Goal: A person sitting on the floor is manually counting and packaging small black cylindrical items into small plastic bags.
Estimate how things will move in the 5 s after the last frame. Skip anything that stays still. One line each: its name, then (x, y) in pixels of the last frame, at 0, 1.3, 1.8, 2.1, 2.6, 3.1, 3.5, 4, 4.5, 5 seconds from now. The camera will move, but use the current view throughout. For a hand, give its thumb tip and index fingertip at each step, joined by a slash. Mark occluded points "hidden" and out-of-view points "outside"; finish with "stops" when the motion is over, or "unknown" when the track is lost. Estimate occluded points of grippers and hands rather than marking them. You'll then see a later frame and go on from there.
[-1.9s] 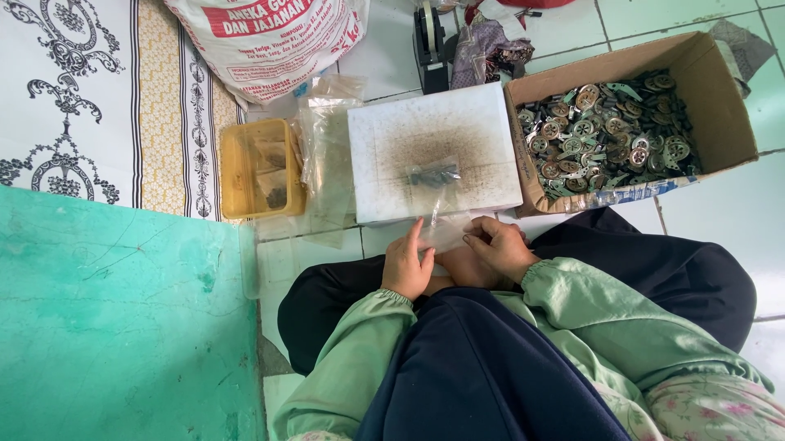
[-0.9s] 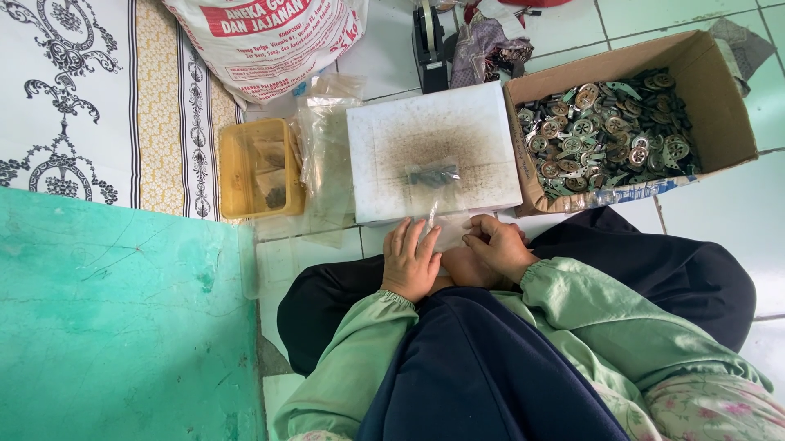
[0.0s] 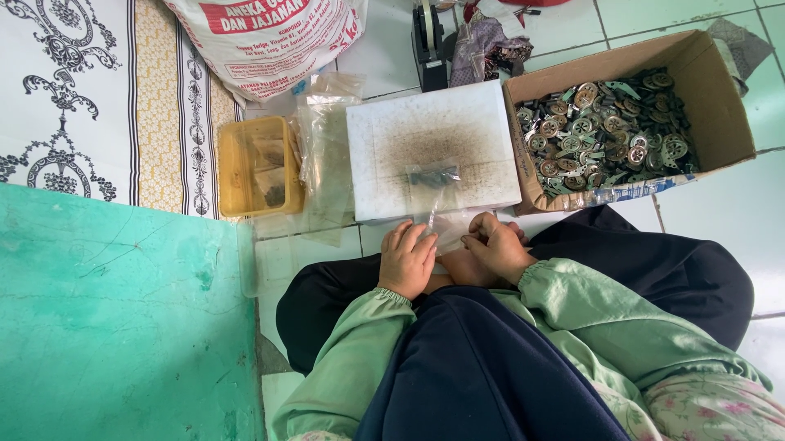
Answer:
left hand: (436, 246)/(437, 233) (431, 249)/(427, 220) (435, 253)/(428, 216) (435, 253)/(427, 215) (436, 253)/(431, 216) (442, 256)/(444, 233) (446, 260)/(447, 240) (438, 246)/(441, 239) (440, 248)/(435, 238) (439, 246)/(442, 233)
right hand: (466, 244)/(470, 233) (465, 222)/(475, 193) (455, 240)/(451, 234) (458, 245)/(455, 238) (459, 244)/(456, 236) (463, 239)/(459, 231) (464, 241)/(460, 234) (467, 259)/(466, 229) (476, 235)/(474, 228) (474, 234)/(478, 211)

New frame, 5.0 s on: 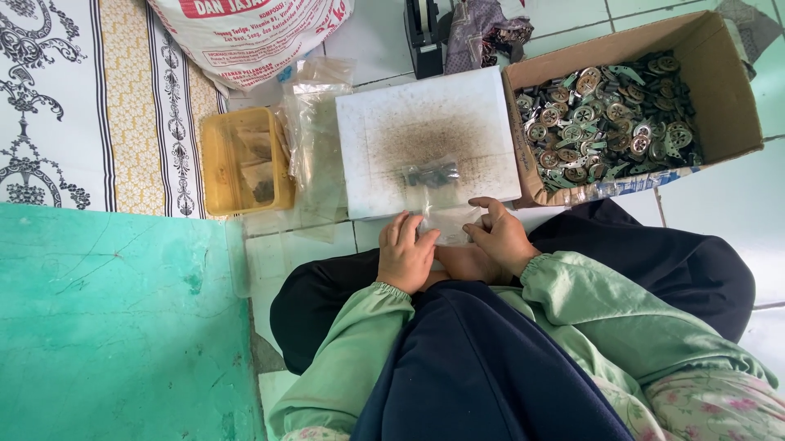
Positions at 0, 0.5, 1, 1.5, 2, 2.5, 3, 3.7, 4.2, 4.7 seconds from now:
clear plastic bag of small black cylinders: (438, 201) (439, 203) (440, 201) (446, 164) (439, 149) (444, 168) (446, 166) (450, 179) stops
left hand: (434, 244)/(437, 231) (440, 250)/(443, 230) (438, 238)/(438, 234) (420, 138)/(424, 134) (432, 176)/(430, 175) (433, 186)/(428, 182) (440, 192)/(437, 191) (452, 226)/(449, 197) (453, 217)/(456, 186) (451, 212)/(455, 182)
right hand: (469, 231)/(473, 206) (471, 227)/(473, 205) (456, 249)/(457, 214) (472, 129)/(466, 124) (477, 175)/(470, 166) (470, 188)/(473, 159) (464, 189)/(468, 179) (471, 190)/(472, 176) (473, 191)/(467, 163) (468, 181)/(461, 157)

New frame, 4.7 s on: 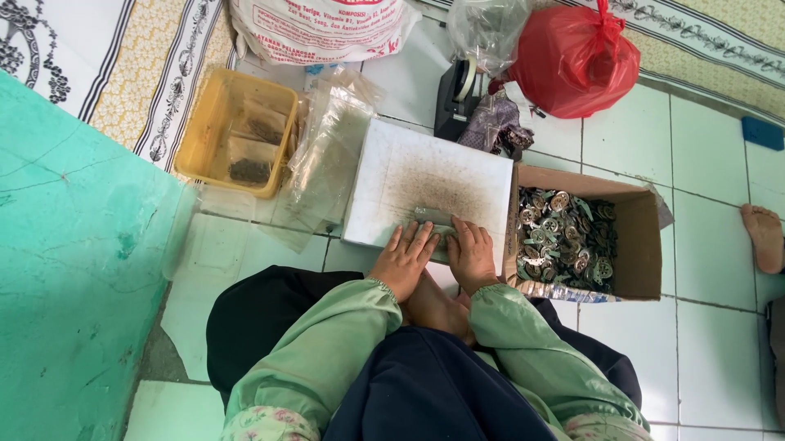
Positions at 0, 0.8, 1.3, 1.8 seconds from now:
clear plastic bag of small black cylinders: (433, 225) (435, 208) (449, 213) (452, 210)
left hand: (421, 260)/(440, 235) (443, 269)/(443, 220) (450, 269)/(447, 219) (452, 266)/(450, 217)
right hand: (447, 239)/(452, 216) (450, 211)/(452, 205) (480, 119)/(482, 120) (481, 121)/(480, 124)

